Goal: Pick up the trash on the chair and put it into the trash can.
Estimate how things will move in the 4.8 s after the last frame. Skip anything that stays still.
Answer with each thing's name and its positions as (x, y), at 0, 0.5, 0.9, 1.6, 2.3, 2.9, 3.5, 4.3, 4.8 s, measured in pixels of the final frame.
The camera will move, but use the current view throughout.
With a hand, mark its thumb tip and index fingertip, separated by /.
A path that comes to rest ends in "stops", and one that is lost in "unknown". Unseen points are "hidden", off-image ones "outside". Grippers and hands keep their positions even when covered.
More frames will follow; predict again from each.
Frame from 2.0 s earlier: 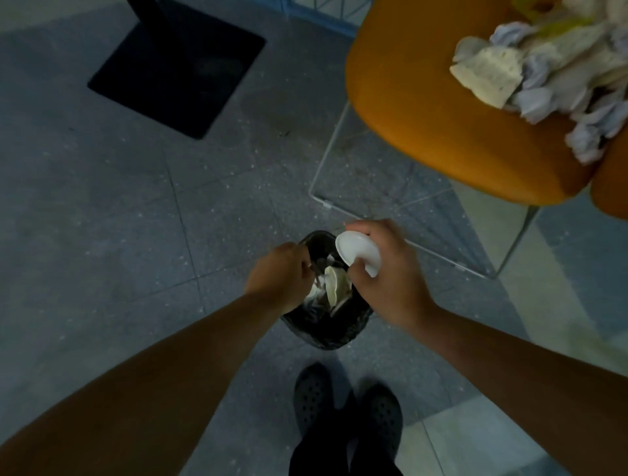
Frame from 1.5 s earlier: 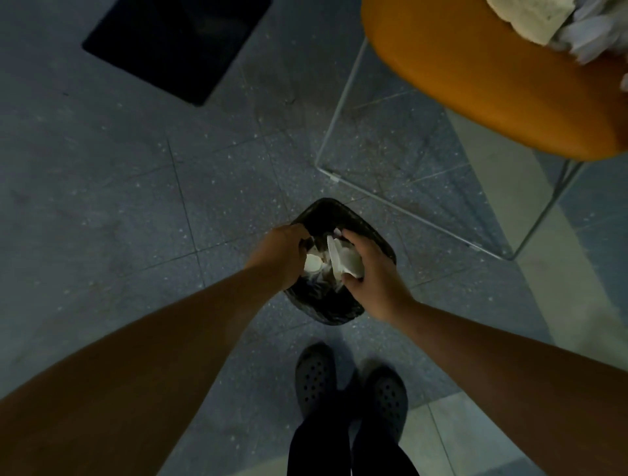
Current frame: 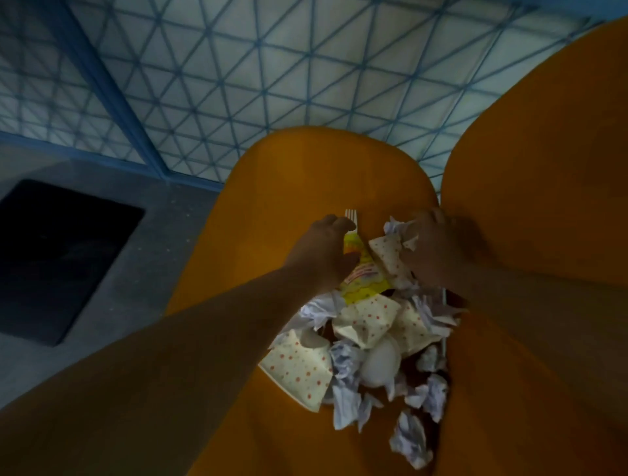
polka-dot paper cup: (390, 255) (394, 255) (365, 230) outside outside outside stops
polka-dot paper cup: (412, 242) (418, 237) (407, 236) outside outside stops
yellow wrapper: (363, 273) (363, 273) (363, 273) (363, 273) (363, 273) (363, 273) (363, 273) (310, 270) (279, 251)
white plastic fork: (351, 220) (351, 220) (351, 220) (351, 220) (351, 220) (351, 220) (351, 220) (353, 236) (334, 221)
left hand: (362, 248)/(354, 221) (398, 255)/(388, 238) (377, 238)/(358, 207) outside outside outside (160, 441)/(165, 385) (307, 258)/(285, 235) (277, 220)/(277, 216)
right hand: (402, 251)/(411, 222) (414, 255)/(409, 228) (392, 248)/(407, 213) outside outside outside (225, 455)/(225, 409) (351, 246)/(353, 223) (329, 230)/(345, 183)

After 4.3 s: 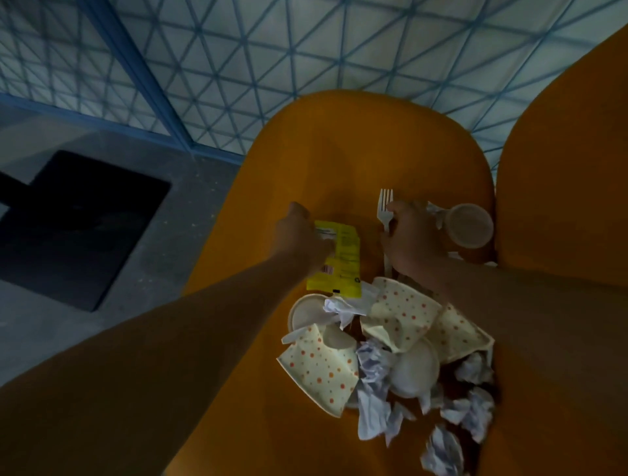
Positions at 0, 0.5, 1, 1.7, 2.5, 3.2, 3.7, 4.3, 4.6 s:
yellow wrapper: (336, 258) (301, 239) outside outside outside stops
white plastic fork: (386, 221) (366, 204) outside outside outside hidden hidden hidden hidden
small crumpled paper ball: (435, 211) (435, 211) (435, 211) (435, 211) (435, 211) (435, 211) (435, 211) (407, 218) (343, 230)
small translucent round lid: (468, 226) (468, 226) (468, 226) (468, 226) (468, 226) (468, 226) (452, 219) (443, 221) (399, 228)
left hand: (333, 245)/(309, 217) (300, 203)/(300, 197) outside outside outside (225, 428)/(225, 402) (408, 228)/(419, 193) (415, 214)/(407, 207) (359, 228)/(354, 218)
right hand: (384, 232)/(388, 206) (360, 216)/(383, 159) outside outside outside (351, 401)/(354, 364) (449, 242)/(462, 200) (439, 232)/(451, 211) (391, 252)/(404, 213)

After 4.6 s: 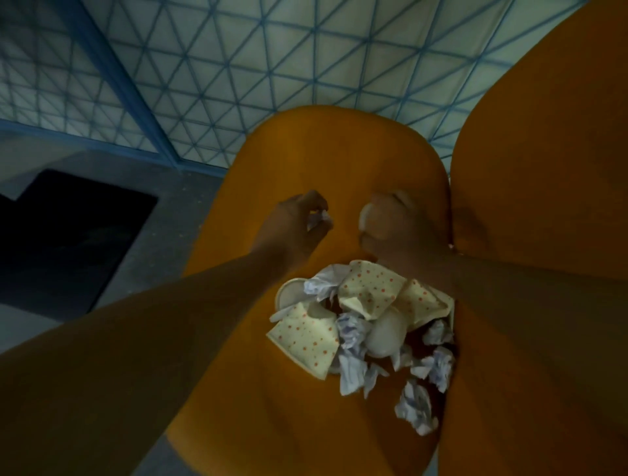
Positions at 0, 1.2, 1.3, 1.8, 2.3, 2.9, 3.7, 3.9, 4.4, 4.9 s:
small crumpled paper ball: (318, 219) outside outside hidden hidden hidden hidden hidden hidden hidden
crumpled white paper: (326, 282) (326, 282) (326, 282) (326, 282) (326, 282) (330, 278) (263, 259) (183, 342) outside outside
flattened polka-dot paper cup: (371, 289) (371, 289) (371, 289) (371, 289) (371, 289) (368, 285) (326, 257) (261, 353) outside outside
left hand: (331, 216)/(327, 208) outside outside outside outside (337, 287)/(334, 249) (259, 277)/(266, 251) (175, 377)/(184, 342) outside outside
right hand: (360, 237)/(369, 203) outside outside outside outside (360, 307)/(379, 251) (336, 250)/(335, 234) (258, 349)/(253, 330) outside outside

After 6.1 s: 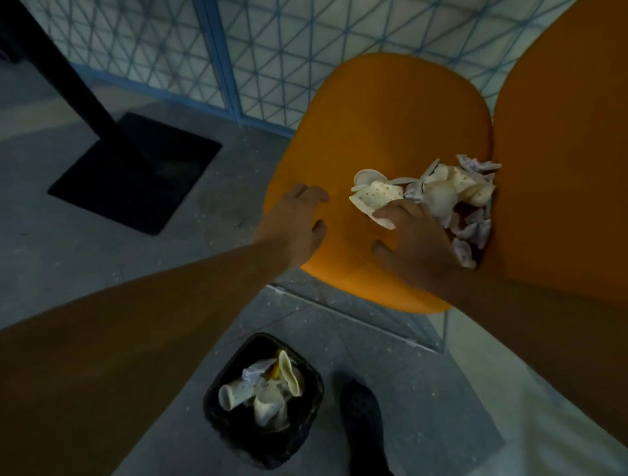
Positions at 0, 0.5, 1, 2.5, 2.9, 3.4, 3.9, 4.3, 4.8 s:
crushed polka-dot paper cup: (376, 201) (388, 193) (409, 174) (259, 380) (266, 403) (264, 411) stops
white round lid: (369, 180) (369, 180) (371, 185) (229, 406) hidden hidden hidden hidden hidden
crumpled white paper: (415, 191) (415, 191) (415, 191) (415, 191) (415, 191) (415, 191) (415, 191) (416, 182) (382, 170)
crumpled polka-dot cup with plastic lid: (456, 184) (456, 184) hidden hidden hidden hidden hidden (444, 181) (417, 172)
left hand: (324, 217)/(328, 194) (364, 181)/(361, 167) (369, 189)/(351, 172) (250, 420)/(224, 393) (210, 404)/(207, 389) (234, 347)/(236, 330) (359, 191)/(353, 175) (423, 184)/(421, 158) (390, 170)/(389, 160)
right hand: (373, 241)/(374, 215) (389, 208)/(393, 170) (408, 187)/(415, 150) (250, 414)/(248, 364) (271, 441)/(254, 390) (266, 355)/(259, 329) (402, 190)/(404, 170) (435, 180)/(458, 152) (417, 169)/(423, 147)

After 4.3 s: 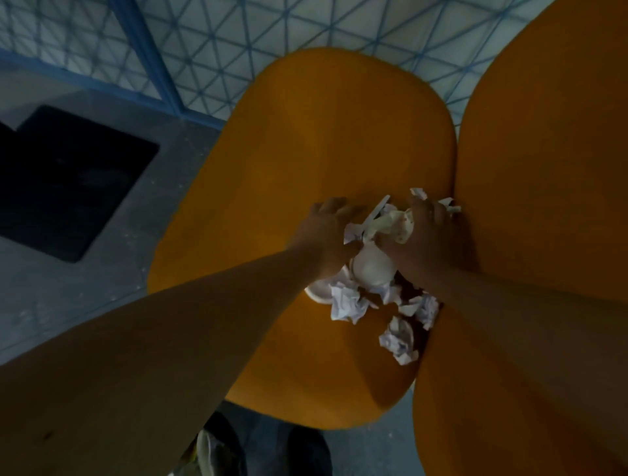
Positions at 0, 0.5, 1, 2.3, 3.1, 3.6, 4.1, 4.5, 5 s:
crumpled white paper: (354, 233) (312, 217) (240, 224) (147, 454) (183, 427) stops
crumpled polka-dot cup with plastic lid: (390, 230) (355, 221) (311, 214) (172, 432) (180, 466) (187, 464) stops
white plastic knife: (294, 248) (294, 248) (294, 248) (294, 248) (294, 248) (294, 248) (294, 248) (301, 233) (268, 225)
white plastic spoon: (377, 210) (377, 210) (377, 210) (377, 210) (377, 210) (377, 210) (377, 210) (338, 220) (309, 205)
left hand: (359, 241)/(360, 203) (318, 222)/(319, 206) (247, 231)/(239, 210) outside outside/(153, 460) (110, 464)/(122, 436) (243, 302)/(241, 270) (284, 241)/(276, 233) (246, 224)/(249, 216)
right hand: (376, 234)/(407, 196) (351, 222)/(360, 191) (291, 225)/(313, 188) (141, 472)/(145, 436) outside/(165, 473) outside/(151, 455) (304, 303)/(304, 271) (317, 251)/(325, 217) (310, 215)/(312, 209)

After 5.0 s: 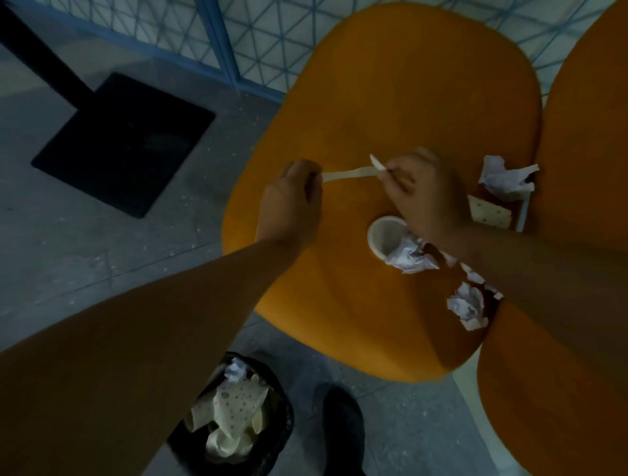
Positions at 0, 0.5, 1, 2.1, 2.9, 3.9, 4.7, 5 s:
white plastic knife: (345, 175) (81, 340) (125, 471) outside hidden hidden hidden hidden
white plastic spoon: (379, 164) (196, 251) (183, 398) (204, 383) (204, 383) (204, 383) hidden hidden
small crumpled paper ball: (433, 173) (433, 173) (433, 173) (433, 173) (371, 185) (203, 274) (177, 459) (171, 465)
crumpled white paper: (507, 179) (507, 179) (507, 179) (507, 179) (506, 165) (274, 246) (189, 408) (196, 421)
left hand: (321, 174)/(322, 168) (106, 291)/(111, 284) (141, 435)/(149, 424) (161, 311)/(170, 284) (383, 183)/(378, 157) (216, 273)/(212, 258) (186, 450)/(189, 417) (152, 429)/(157, 397)
right hand: (384, 171)/(384, 167) (168, 276)/(182, 269) (174, 413)/(153, 387) (191, 322)/(182, 292) (456, 170)/(458, 145) (245, 262)/(245, 219) (169, 436)/(165, 390) (186, 445)/(182, 395)

